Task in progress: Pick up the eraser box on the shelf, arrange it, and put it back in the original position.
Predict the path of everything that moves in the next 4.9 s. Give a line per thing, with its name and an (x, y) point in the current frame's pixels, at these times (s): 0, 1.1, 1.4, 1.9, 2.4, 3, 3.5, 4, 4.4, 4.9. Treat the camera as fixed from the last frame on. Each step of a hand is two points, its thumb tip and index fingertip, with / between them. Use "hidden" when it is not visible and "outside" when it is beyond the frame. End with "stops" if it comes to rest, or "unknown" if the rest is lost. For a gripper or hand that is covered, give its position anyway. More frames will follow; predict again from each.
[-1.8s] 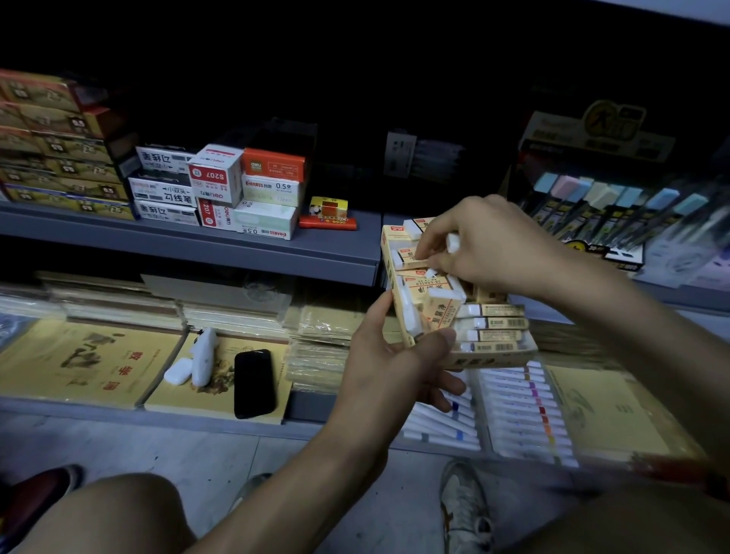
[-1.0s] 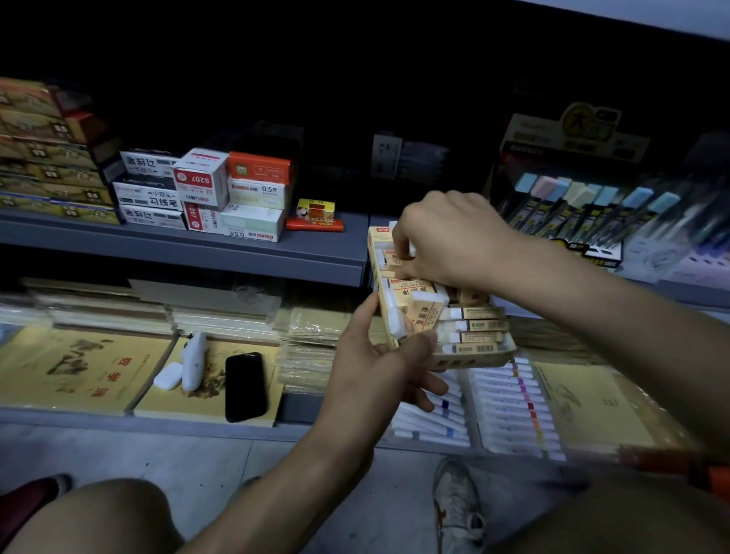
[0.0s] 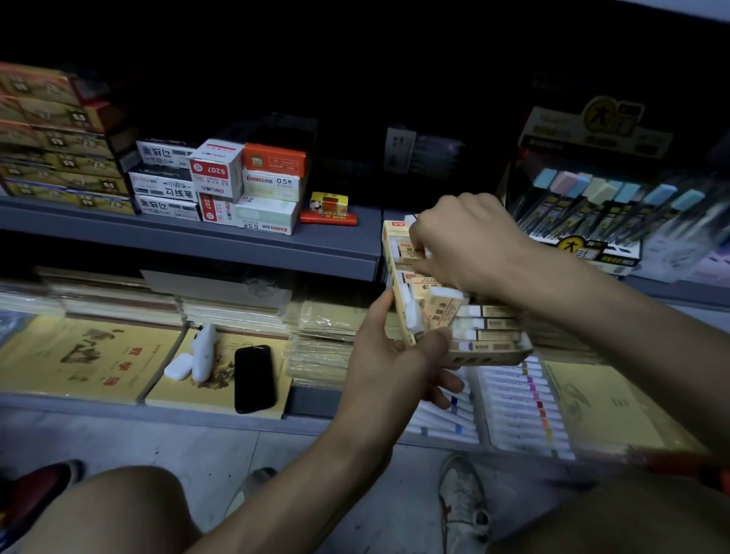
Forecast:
white eraser in tan sleeve: hidden (464, 205) (458, 199) (456, 213) (471, 210) (489, 205) (507, 223) (488, 227) (490, 236) hidden
white eraser in tan sleeve: hidden (431, 222) (427, 223) (441, 243) (466, 234) (463, 240) hidden hidden hidden hidden
white eraser in tan sleeve: (408, 250) (419, 250) (419, 251) (418, 243) (422, 242) (421, 238) (424, 238) (419, 236) (421, 238) (427, 239)
left hand: (448, 331)/(434, 285) (446, 330)/(424, 283) (445, 329)/(422, 283) (446, 329)/(425, 284) (445, 333)/(419, 282) (450, 330)/(425, 283) (450, 328)/(423, 282) (449, 325)/(425, 285) (448, 327)/(420, 281) (451, 326)/(429, 284)
right hand: (414, 250)/(426, 238) (442, 226)/(428, 200) (423, 234)/(421, 208) (413, 234)/(427, 231) (464, 231)/(475, 232) (444, 221)/(452, 220) (478, 254)/(498, 252) (435, 251)/(445, 251) (454, 268)/(465, 251) (460, 268)/(487, 248)

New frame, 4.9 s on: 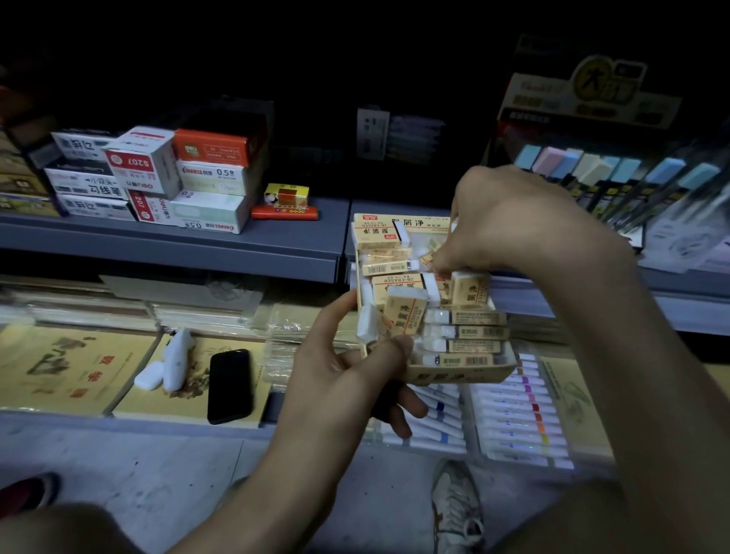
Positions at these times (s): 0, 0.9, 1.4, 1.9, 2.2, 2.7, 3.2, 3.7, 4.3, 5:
right hand: (427, 266)/(458, 242) (416, 266)/(441, 259) (430, 270)/(442, 248) (427, 239)/(436, 235) (429, 254)/(443, 239) (427, 267)/(431, 238) (429, 268)/(443, 219) (427, 248)/(450, 215) (429, 268)/(426, 234) (441, 266)/(451, 256)

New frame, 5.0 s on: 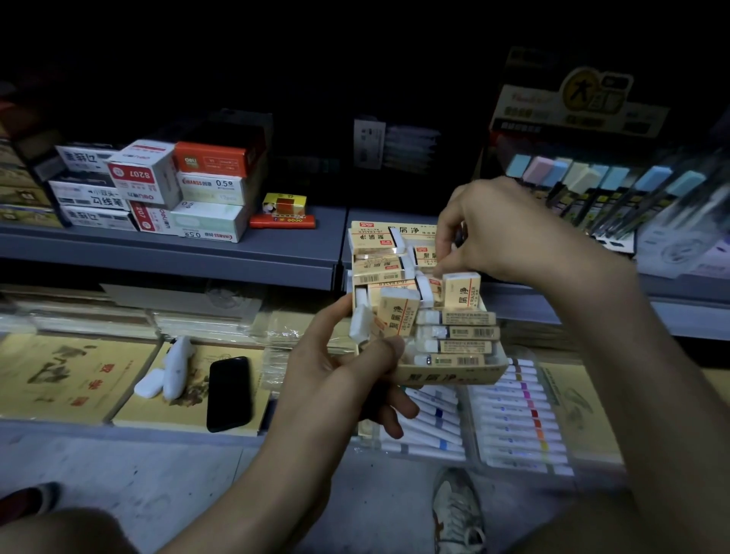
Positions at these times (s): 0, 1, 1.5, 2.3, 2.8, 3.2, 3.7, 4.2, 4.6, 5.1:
white eraser in tan sleeve: hidden (437, 204) (434, 250) (430, 249) (428, 246) hidden hidden hidden hidden hidden
white eraser in tan sleeve: (381, 270) (379, 266) (379, 266) (379, 267) (380, 267) (375, 270) (440, 212) (424, 232) hidden hidden
white eraser in tan sleeve: (462, 291) (461, 290) (461, 289) (460, 291) (460, 289) (459, 289) (458, 289) (458, 288) (452, 287) (445, 286)
left hand: (398, 337)/(384, 292) (400, 340)/(379, 292) (399, 340)/(383, 293) (398, 338)/(377, 292) (404, 343)/(380, 293) (406, 344)/(378, 288) (407, 343)/(372, 286) (407, 347)/(378, 290) (408, 352)/(372, 288) (407, 347)/(369, 288)
right hand: (435, 272)/(445, 263) (461, 211)/(451, 176) (422, 231)/(401, 227) (436, 256)/(417, 241) (400, 218)/(432, 244) (365, 270)/(417, 263) (440, 193)/(457, 204) (404, 229)/(414, 240) (376, 280)/(444, 263) (399, 221)/(431, 237)

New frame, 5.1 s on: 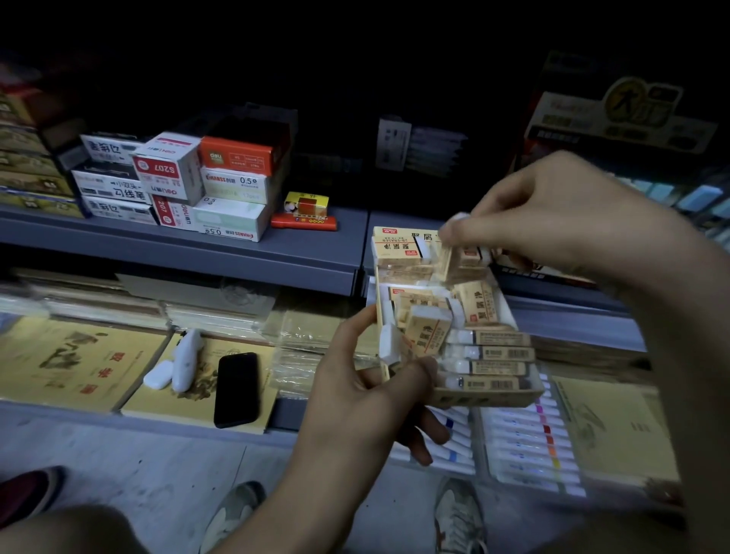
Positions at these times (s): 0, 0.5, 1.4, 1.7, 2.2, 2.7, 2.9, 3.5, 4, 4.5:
white eraser in tan sleeve: hidden hidden hidden (521, 241) (426, 262) (412, 278) (418, 285) (420, 290) (419, 287) (419, 284)
left hand: (434, 364)/(395, 298) (435, 361)/(401, 299) (428, 361)/(397, 298) (428, 360)/(399, 298) (427, 360)/(409, 306) stops
right hand: (433, 232)/(465, 250) (415, 251)/(398, 280) (428, 275)/(422, 272) (501, 272)/(477, 230) (423, 266)/(403, 252) (435, 279)/(434, 259) (449, 275)/(454, 268) (475, 313)/(419, 289) (468, 304)/(436, 284) (436, 281)/(436, 275)

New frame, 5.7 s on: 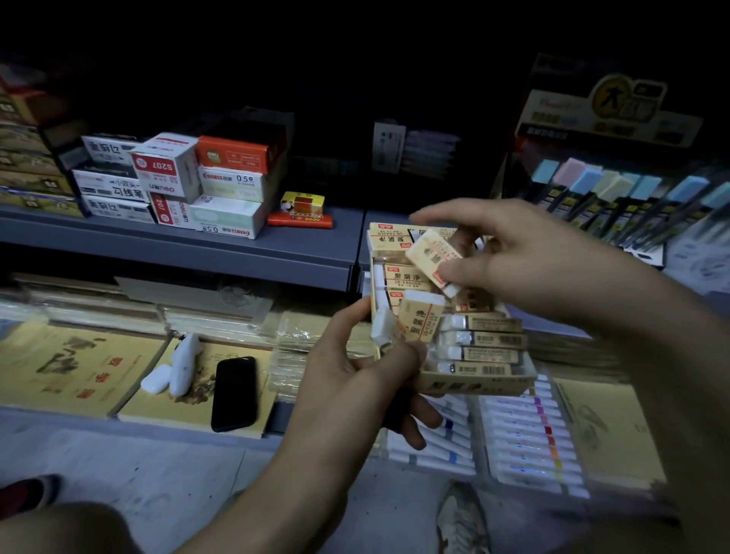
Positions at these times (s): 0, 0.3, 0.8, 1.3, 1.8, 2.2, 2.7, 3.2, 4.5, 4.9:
white eraser in tan sleeve: (436, 262) (434, 249) (410, 274) (400, 270) stops
white eraser in tan sleeve: hidden hidden hidden hidden (470, 294) (507, 232) (486, 267) (518, 266) (460, 280) (460, 278)
right hand: (437, 266)/(407, 224) (435, 245)/(447, 236) (407, 241)/(455, 279) (408, 277)/(422, 270) (456, 308)/(459, 285) (500, 235)/(497, 217) (459, 314)/(475, 270) (470, 299)/(509, 251) (461, 279)/(485, 276) (470, 237)/(464, 215)

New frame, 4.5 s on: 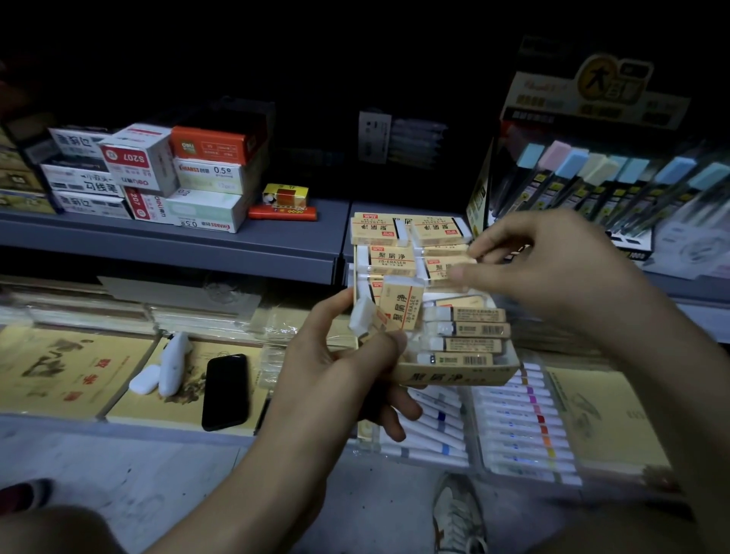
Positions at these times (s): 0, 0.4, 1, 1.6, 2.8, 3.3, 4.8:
white eraser in tan sleeve: (433, 230) (433, 228) (466, 225) (438, 242) stops
white eraser in tan sleeve: (465, 315) (465, 313) (464, 315) (461, 315) (455, 299) (456, 297) (445, 297)
right hand: (445, 268)/(470, 264) (454, 225)/(448, 203) (453, 220)/(456, 191) (437, 244)/(462, 240) (457, 302)/(446, 292) (458, 298)/(449, 293) (440, 319)/(437, 292)

